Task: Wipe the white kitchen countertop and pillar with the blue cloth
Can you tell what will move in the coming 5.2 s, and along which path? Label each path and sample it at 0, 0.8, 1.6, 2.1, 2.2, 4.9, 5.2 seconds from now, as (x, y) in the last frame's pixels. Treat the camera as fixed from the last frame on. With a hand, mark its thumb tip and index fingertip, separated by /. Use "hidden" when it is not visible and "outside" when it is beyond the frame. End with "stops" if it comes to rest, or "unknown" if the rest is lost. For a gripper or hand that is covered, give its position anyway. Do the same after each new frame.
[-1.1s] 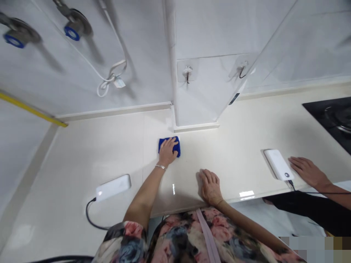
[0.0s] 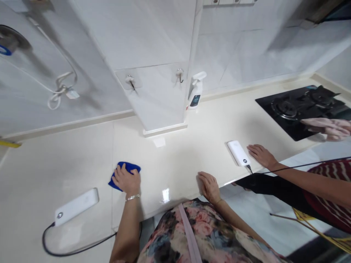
blue cloth: (124, 176) (169, 153) (184, 174) (174, 174) (164, 172) (133, 138) (139, 150)
left hand: (131, 171)/(123, 164) (176, 155)/(174, 145) (187, 179)/(195, 172) (177, 178)/(182, 167) (167, 176)/(171, 165) (138, 138)/(141, 132) (145, 151)/(147, 143)
right hand: (204, 185)/(198, 177) (201, 183)/(196, 174) (201, 183)/(197, 173) (199, 178)/(196, 169) (198, 179)/(193, 172) unknown

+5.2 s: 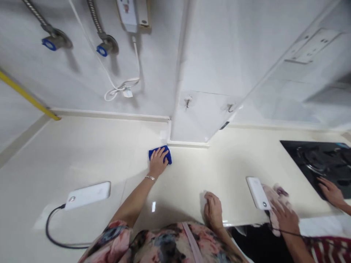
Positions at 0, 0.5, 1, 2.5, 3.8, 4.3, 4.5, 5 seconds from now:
blue cloth: (160, 155) (194, 188) (194, 189) (216, 137) (200, 199) (234, 193) (231, 168) (184, 175)
left hand: (165, 158)/(168, 151) (199, 194)/(204, 182) (158, 168)/(152, 159) (155, 168)/(150, 159) (160, 168)/(153, 159) stops
right hand: (209, 204)/(204, 198) (211, 204)/(206, 195) (188, 197)/(186, 184) (211, 139)/(211, 132) (196, 212)/(194, 193) (230, 197)/(228, 184) (225, 171)/(227, 161) (177, 184)/(178, 169)

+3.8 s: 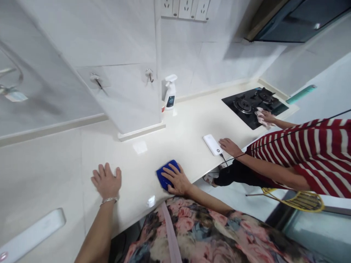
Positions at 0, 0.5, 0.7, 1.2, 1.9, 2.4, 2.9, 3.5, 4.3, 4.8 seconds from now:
blue cloth: (168, 175) (196, 156) (189, 138) (148, 163) (190, 179) (167, 196) (137, 213) (161, 195) (206, 167) (194, 177)
left hand: (118, 169)/(107, 164) (120, 169)/(108, 164) (120, 169)/(108, 164) (121, 170)/(109, 165) (121, 170)/(110, 165) (121, 171)/(110, 165) (122, 171)/(111, 164) (131, 186)/(121, 180) (132, 188)/(122, 182) (137, 192)/(124, 184)
right hand: (168, 187)/(161, 174) (194, 161)/(190, 151) (185, 143)/(185, 134) (144, 174)/(140, 161) (190, 192)/(183, 181) (168, 207)/(159, 203) (135, 229)/(121, 229) (165, 207)/(152, 206) (207, 177)/(199, 169) (193, 186)/(186, 178)

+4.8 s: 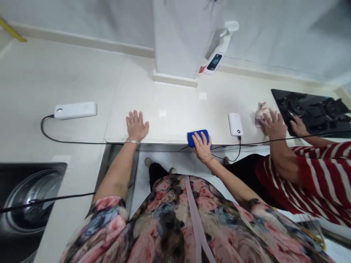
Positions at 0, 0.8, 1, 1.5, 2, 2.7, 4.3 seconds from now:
blue cloth: (199, 139) (155, 138) (141, 139) (136, 136) (169, 137) (212, 137) (146, 147)
left hand: (148, 122)/(140, 112) (151, 122)/(141, 114) (137, 120)/(138, 116) (134, 121)/(133, 114) (138, 123)/(132, 112) (138, 122)/(131, 112) (100, 228)/(105, 218)
right hand: (195, 146)/(192, 136) (141, 147)/(135, 139) (135, 147)/(127, 139) (126, 147)/(117, 140) (168, 146)/(159, 140) (210, 146)/(206, 136) (145, 144)/(146, 140)

